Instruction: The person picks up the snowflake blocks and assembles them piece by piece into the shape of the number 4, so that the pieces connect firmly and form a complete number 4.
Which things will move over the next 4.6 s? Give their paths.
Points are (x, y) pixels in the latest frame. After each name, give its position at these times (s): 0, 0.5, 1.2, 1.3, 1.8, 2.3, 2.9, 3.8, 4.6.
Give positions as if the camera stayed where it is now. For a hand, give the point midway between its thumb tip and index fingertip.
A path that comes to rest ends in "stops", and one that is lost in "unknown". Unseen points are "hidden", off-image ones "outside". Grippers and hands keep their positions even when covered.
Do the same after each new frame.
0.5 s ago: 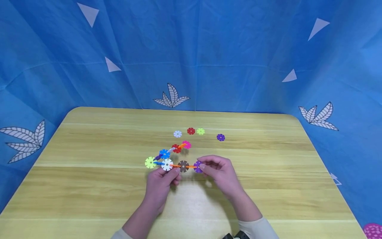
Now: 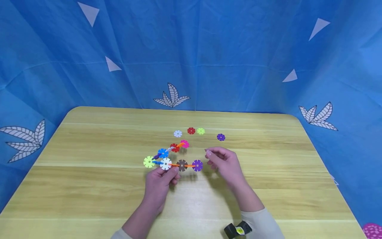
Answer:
purple snowflake block: (221, 137) (221, 137) (221, 138) (221, 137) (220, 137) (220, 137) (220, 136) (222, 141) (216, 158)
right hand: (208, 152) (220, 140) (222, 136) (222, 137) (223, 137) (223, 137) (223, 137) (224, 143) (217, 156)

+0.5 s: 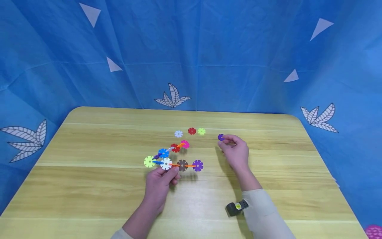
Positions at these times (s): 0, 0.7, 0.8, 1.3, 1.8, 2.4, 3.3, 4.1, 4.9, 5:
purple snowflake block: (221, 137) (222, 138) (221, 137) (221, 137) (221, 137) (221, 137) (222, 141) (216, 158) (197, 178) (195, 179)
right hand: (221, 140) (223, 137) (223, 137) (223, 137) (224, 137) (224, 137) (225, 143) (218, 156) (201, 176) (198, 178)

